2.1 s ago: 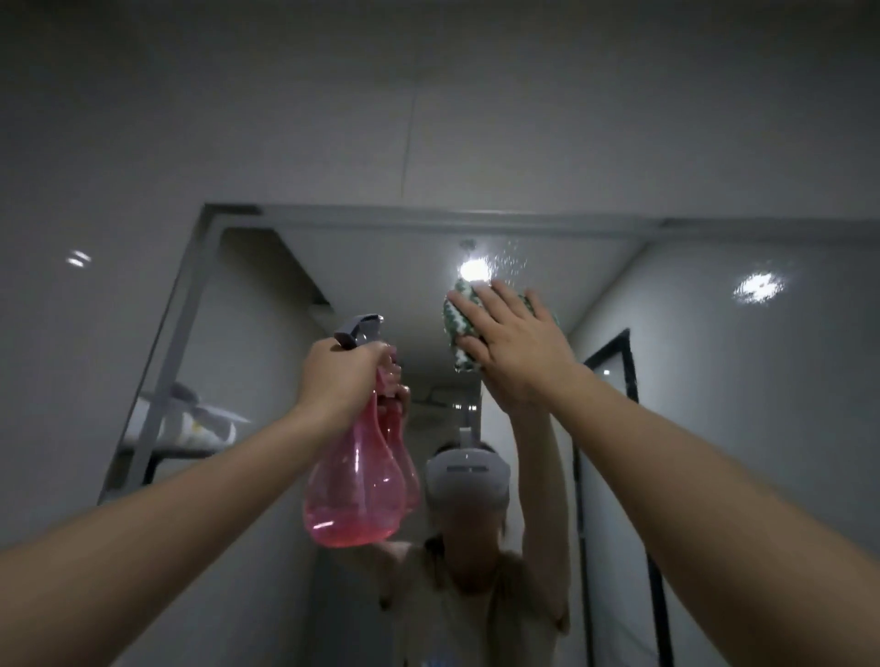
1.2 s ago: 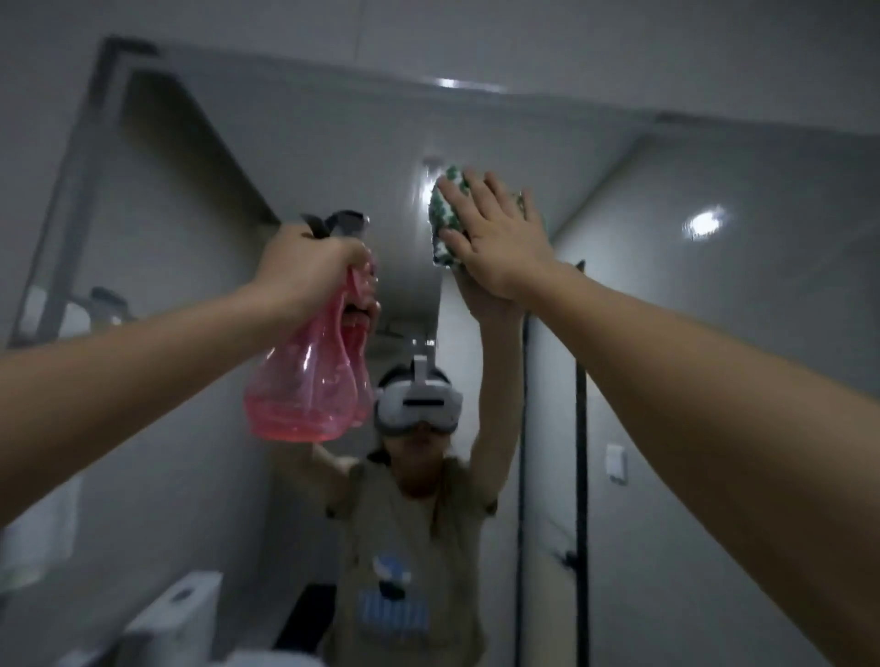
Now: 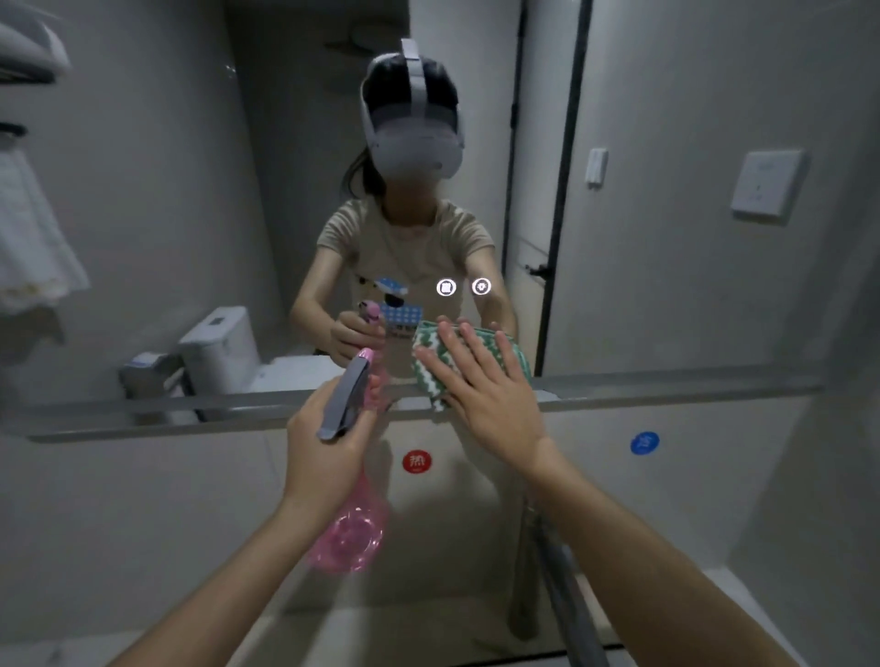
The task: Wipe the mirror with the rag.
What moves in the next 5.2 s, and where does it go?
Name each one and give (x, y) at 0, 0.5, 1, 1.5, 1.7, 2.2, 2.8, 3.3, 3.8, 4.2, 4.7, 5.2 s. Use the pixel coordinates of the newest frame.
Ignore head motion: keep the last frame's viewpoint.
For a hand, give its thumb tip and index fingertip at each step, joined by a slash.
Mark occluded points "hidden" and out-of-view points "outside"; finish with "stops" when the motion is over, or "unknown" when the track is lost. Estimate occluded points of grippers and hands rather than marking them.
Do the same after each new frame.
pink spray bottle: (352, 502) (661, 451) (785, 455) (627, 485) (543, 500) (488, 461) (496, 68) outside outside outside (273, 176) (370, 416)
green and white striped rag: (467, 362) (707, 347) (819, 344) (665, 325) (558, 344) (546, 308) outside outside outside outside (434, 4) (464, 221)
left hand: (381, 391)/(376, 384) (657, 364)/(678, 346) (782, 380)/(788, 370) (606, 392)/(631, 387) (527, 405)/(537, 385) (483, 351)/(494, 338) outside outside outside outside (311, 4)/outside (382, 297)/(382, 312)
right hand: (444, 381)/(426, 339) (673, 360)/(679, 322) (788, 357)/(804, 314) (631, 340)/(651, 294) (521, 368)/(520, 320) (517, 331)/(497, 289) outside outside outside outside (396, 50)/outside (439, 259)/(406, 205)

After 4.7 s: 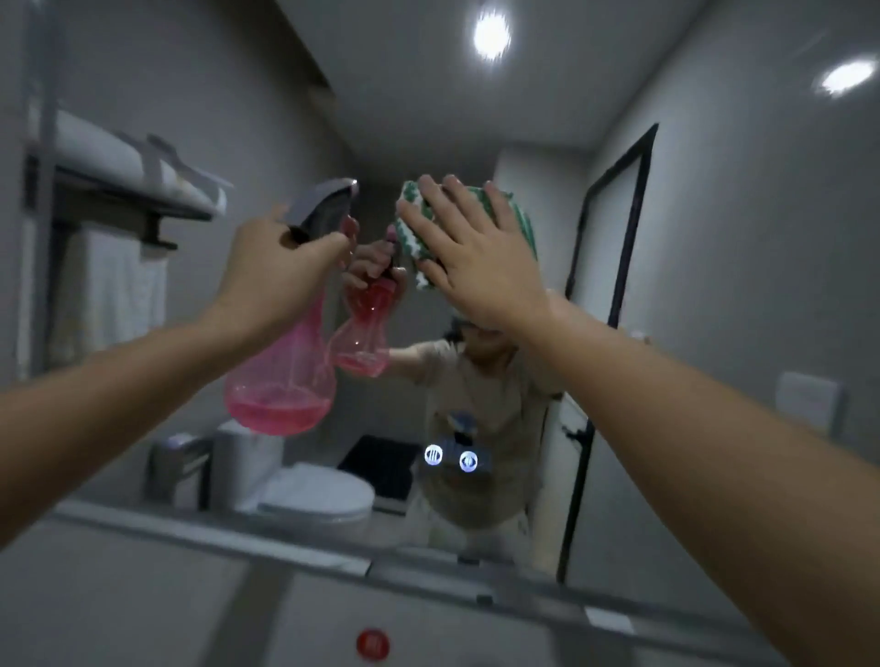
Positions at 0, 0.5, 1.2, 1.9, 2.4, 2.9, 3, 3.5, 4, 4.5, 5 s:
pink spray bottle: (286, 347) (307, 587) outside outside (646, 389) (613, 82) (602, 39) (572, 19) (606, 175) (731, 110) (707, 15)
green and white striped rag: (462, 234) (463, 396) (647, 506) (658, 582) (728, 255) outside outside outside (740, 133) outside outside
left hand: (348, 241)/(362, 218) (359, 459)/(355, 473) (560, 585)/(579, 597) (605, 623)/(629, 634) (711, 261)/(688, 284) outside outside outside (706, 38)/(667, 70) outside outside
right hand: (424, 261)/(412, 211) (432, 427)/(413, 372) (610, 531)/(593, 475) (643, 605)/(615, 543) (688, 273)/(684, 212) outside outside outside (703, 147)/(691, 78) (878, 28)/outside outside

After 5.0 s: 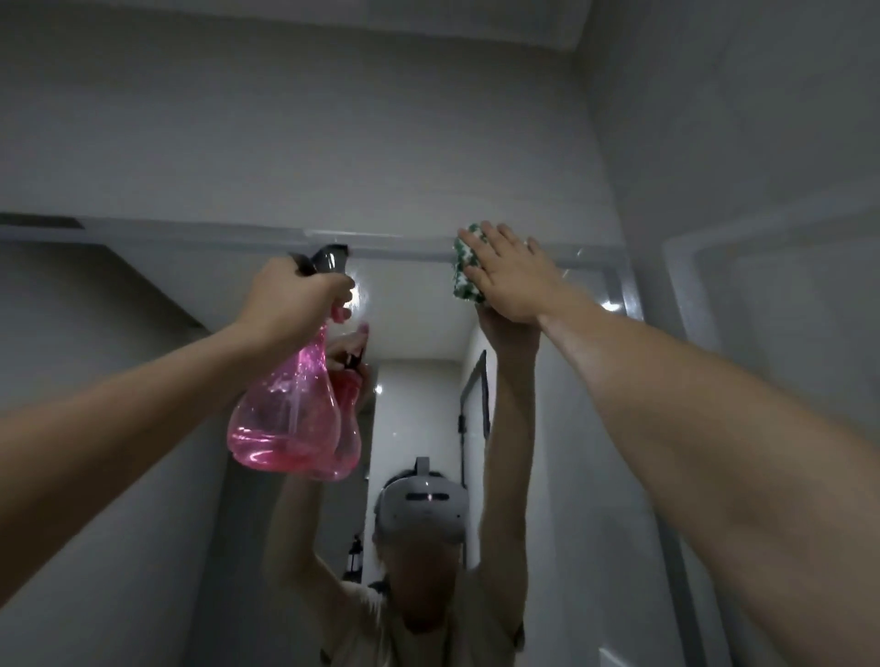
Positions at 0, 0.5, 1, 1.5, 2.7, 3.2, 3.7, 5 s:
pink spray bottle: (293, 382) outside outside hidden outside (408, 406) (411, 440) hidden
green and white striped rag: (492, 265) (506, 523) outside outside (559, 439) (543, 277) (586, 269) outside
left hand: (349, 292)/(351, 299) (351, 594)/(374, 567) outside outside (497, 518)/(511, 511) (474, 314)/(476, 301) (459, 346)/(464, 338) outside
right hand: (470, 263)/(463, 226) (482, 541)/(466, 475) outside outside (535, 450)/(532, 393) (529, 269)/(534, 231) (584, 258)/(594, 229) outside

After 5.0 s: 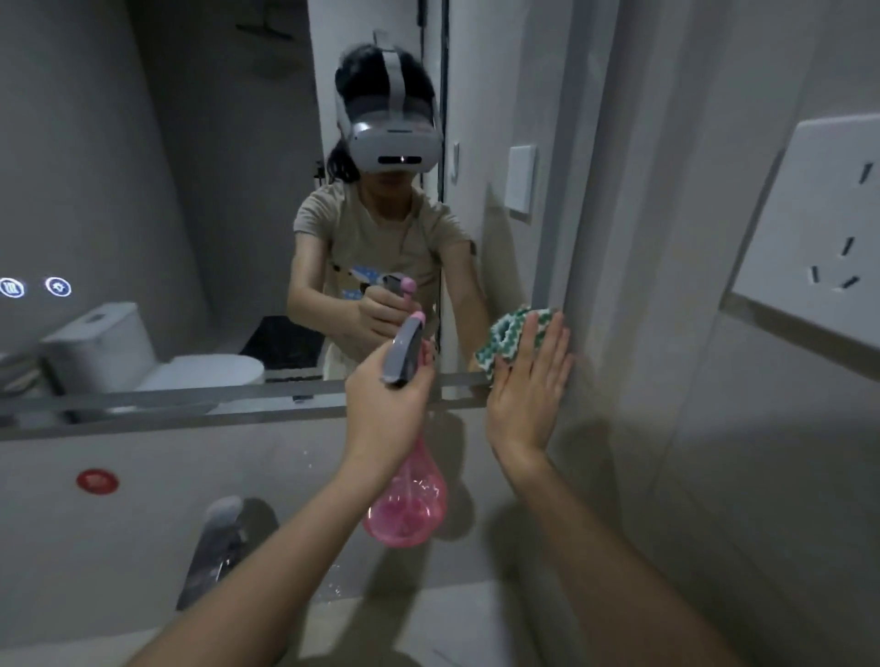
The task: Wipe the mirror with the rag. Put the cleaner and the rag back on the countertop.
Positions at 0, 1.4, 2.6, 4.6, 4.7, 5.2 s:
pink spray bottle: (407, 474) outside outside hidden hidden outside
green and white striped rag: (518, 347) outside outside outside outside outside
left hand: (430, 356)/(435, 347) outside outside unknown
right hand: (508, 350)/(539, 315) outside outside outside outside outside

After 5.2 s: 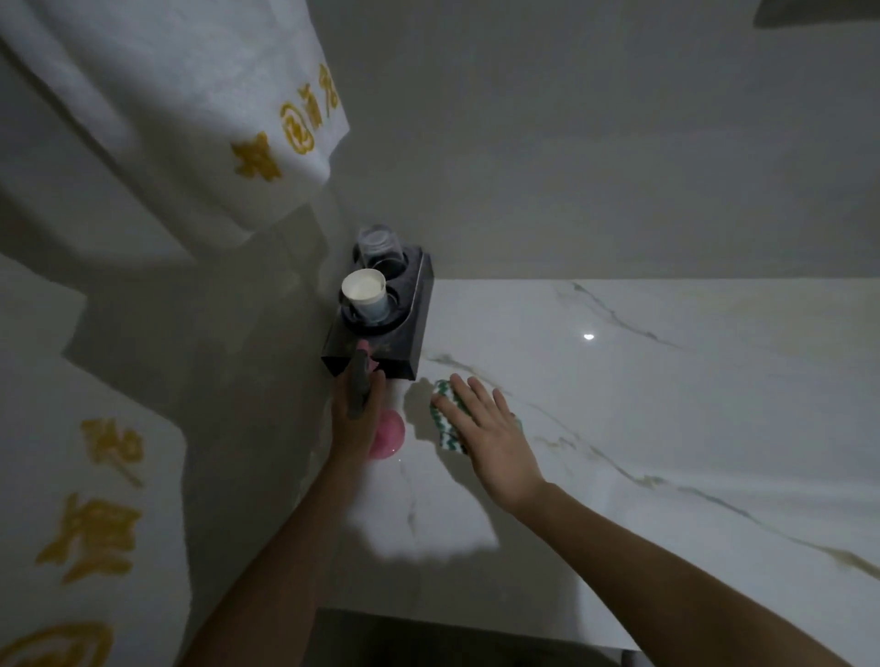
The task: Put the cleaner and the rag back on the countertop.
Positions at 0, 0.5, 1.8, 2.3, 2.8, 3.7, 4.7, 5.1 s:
green and white striped rag: (462, 415) (485, 415) (812, 508) (849, 534) (842, 542) (869, 555) (840, 580) (871, 580)
left hand: (379, 376)/(364, 351) (392, 400)/(362, 355) (811, 533)/(778, 493) (808, 531)/(805, 497) (833, 551)/(834, 536) outside/(846, 549) (820, 563)/(813, 555) (836, 549)/(847, 536)
right hand: (478, 445)/(441, 395) (506, 440)/(464, 387) (831, 533)/(791, 474) outside/(862, 492) outside outside (844, 576)/(879, 588) (871, 551)/outside

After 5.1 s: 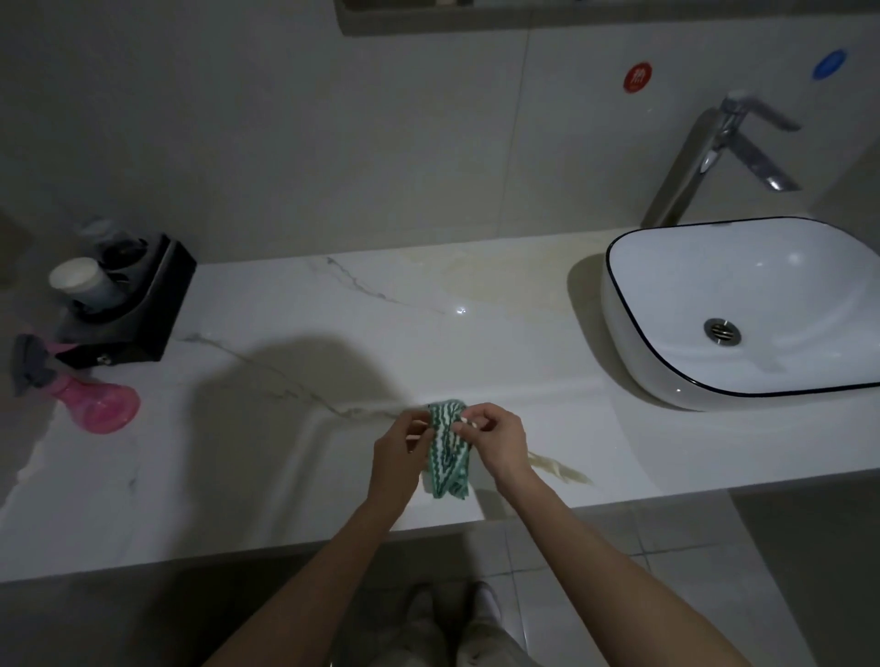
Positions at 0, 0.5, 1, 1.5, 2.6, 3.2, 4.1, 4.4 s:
green and white striped rag: (447, 447) (453, 391) (426, 304) (410, 284) (428, 289) (432, 309) (447, 398) (443, 382)
left hand: (428, 431)/(432, 419) (393, 376)/(401, 371) (339, 290)/(335, 279) (322, 281)/(335, 272) (347, 274)/(342, 272) (348, 307)/(351, 300) (375, 472)/(381, 463) (365, 414)/(363, 405)
right hand: (452, 428)/(460, 422) (482, 365)/(490, 357) (500, 265)/(497, 252) (483, 237)/(468, 231) (498, 242)/(496, 238) (520, 286)/(518, 287) (543, 440)/(539, 438) (528, 386)/(527, 381)

